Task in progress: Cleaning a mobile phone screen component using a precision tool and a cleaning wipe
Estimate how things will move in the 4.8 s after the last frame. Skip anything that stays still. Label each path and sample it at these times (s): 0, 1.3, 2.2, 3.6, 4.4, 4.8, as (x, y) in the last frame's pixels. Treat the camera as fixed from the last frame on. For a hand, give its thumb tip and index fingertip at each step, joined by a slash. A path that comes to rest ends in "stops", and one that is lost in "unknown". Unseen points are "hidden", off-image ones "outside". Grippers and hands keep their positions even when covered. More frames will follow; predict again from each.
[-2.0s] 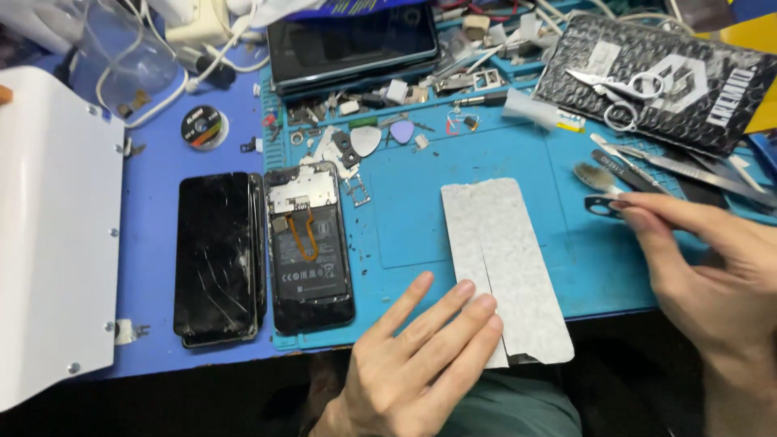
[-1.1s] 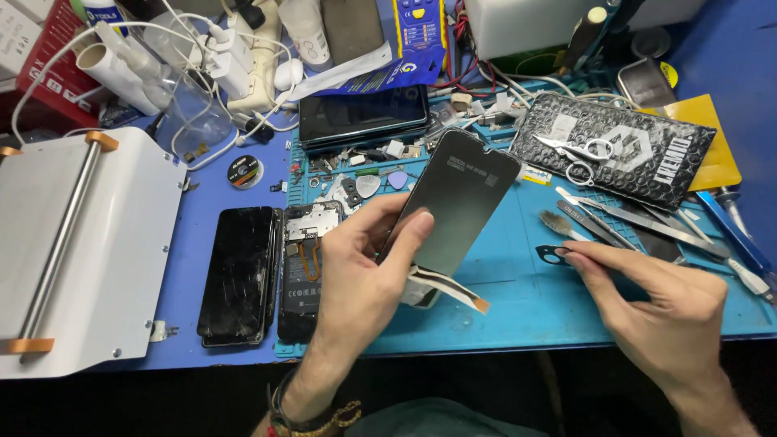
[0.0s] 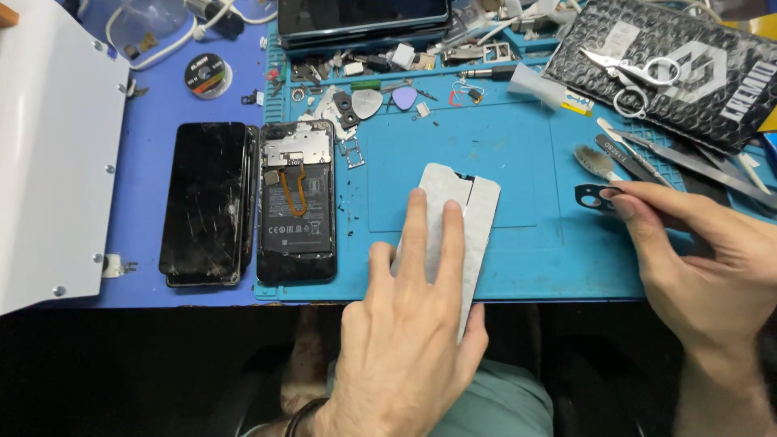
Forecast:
small black-and-white camera lens cover: (595, 197) (488, 257) (454, 202) (460, 190) (472, 211) (474, 253)
left hand: (478, 320)/(451, 210) (436, 331)/(469, 309) (427, 338)/(461, 320) (428, 337)/(463, 320) (437, 339)/(467, 325) (437, 339)/(466, 325)
right hand: (623, 185)/(625, 181) (518, 291)/(496, 263) (491, 261)/(461, 225) (491, 237)/(470, 213) (501, 261)/(481, 232) (511, 293)/(483, 257)

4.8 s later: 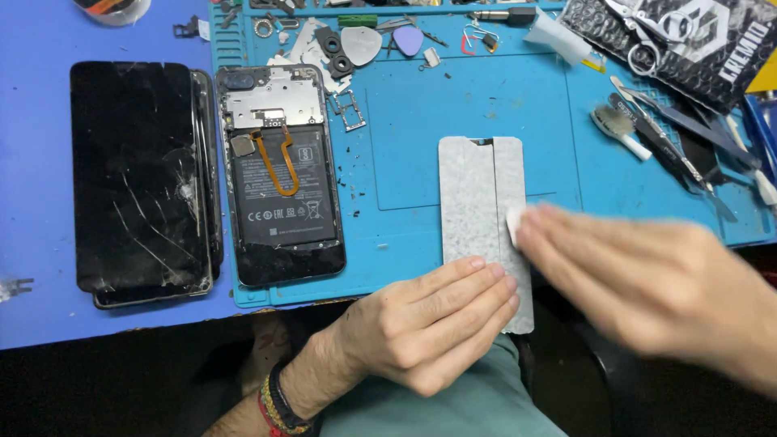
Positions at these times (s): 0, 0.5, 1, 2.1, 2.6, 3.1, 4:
small black-and-white camera lens cover: (516, 225) (518, 215) (511, 172) (485, 258) (469, 155) (472, 247) (447, 244)
left hand: (495, 326)/(515, 304) (495, 327)/(519, 301) (499, 326)/(517, 304) (485, 342)/(506, 322) stops
right hand: (566, 265)/(526, 227) (567, 264)/(526, 228) (555, 217)/(522, 188) (527, 295)/(487, 255) (524, 197)/(481, 180) (521, 285)/(480, 246) (507, 276)/(460, 236)

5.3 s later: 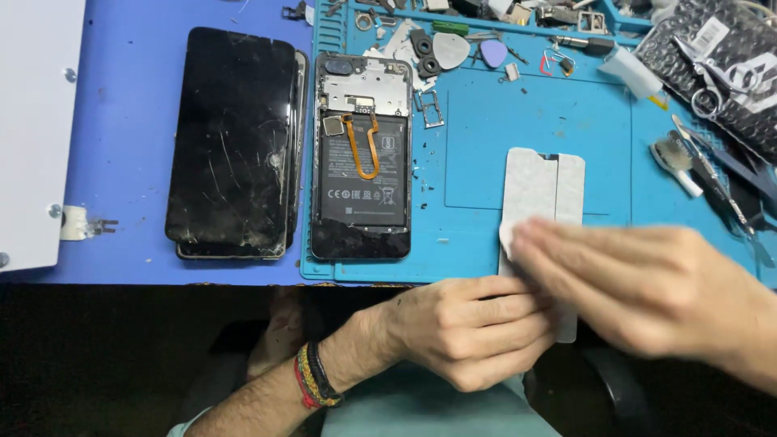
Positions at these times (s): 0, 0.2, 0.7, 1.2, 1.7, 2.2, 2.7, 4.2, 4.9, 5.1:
phone screen panel with white film: (540, 240) (543, 247) (545, 242) (546, 244) (548, 242) stops
small black-and-white camera lens cover: (509, 238) (509, 159) (510, 258) (515, 156) (513, 258) (524, 149) (523, 256) (528, 152) (539, 186) (540, 190)
right hand: (569, 274)/(522, 235) (565, 216)/(521, 190) (570, 290)/(524, 250) (572, 210)/(527, 184) (577, 284)/(532, 247) (572, 205)/(531, 177) (574, 292)/(531, 251) (570, 200)/(535, 176) (582, 228)/(550, 198) (592, 250)/(552, 214)

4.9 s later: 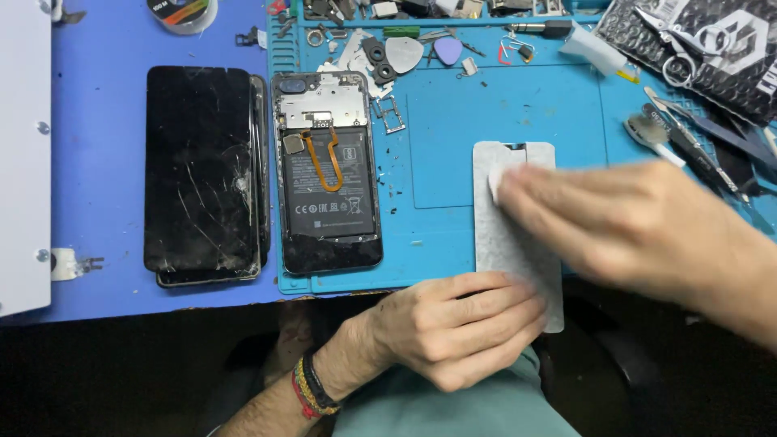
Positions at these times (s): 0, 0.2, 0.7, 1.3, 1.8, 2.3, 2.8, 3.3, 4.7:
phone screen panel with white film: (517, 237) (515, 237) (512, 232) (517, 239) (520, 237) (525, 242) (534, 240) (533, 242) (522, 249)
small black-and-white camera lens cover: (497, 183) (498, 188) (489, 224) (516, 169) (518, 239) (541, 162) (636, 146) (627, 92) (482, 54)
left hand: (520, 341)/(538, 323) (519, 344)/(540, 322) (513, 340)/(537, 320) (520, 340)/(541, 322) (521, 341)/(543, 321) (533, 341)/(548, 325) (547, 335)/(557, 324) (548, 335)/(557, 324) (532, 350)/(545, 328)
right hand: (545, 222)/(509, 195) (558, 243)/(514, 210) (550, 259)/(506, 227) (566, 214)/(527, 187) (577, 269)/(529, 235) (591, 191)/(556, 170) (694, 130)/(687, 104) (666, 144)/(663, 126) (510, 82)/(503, 48)

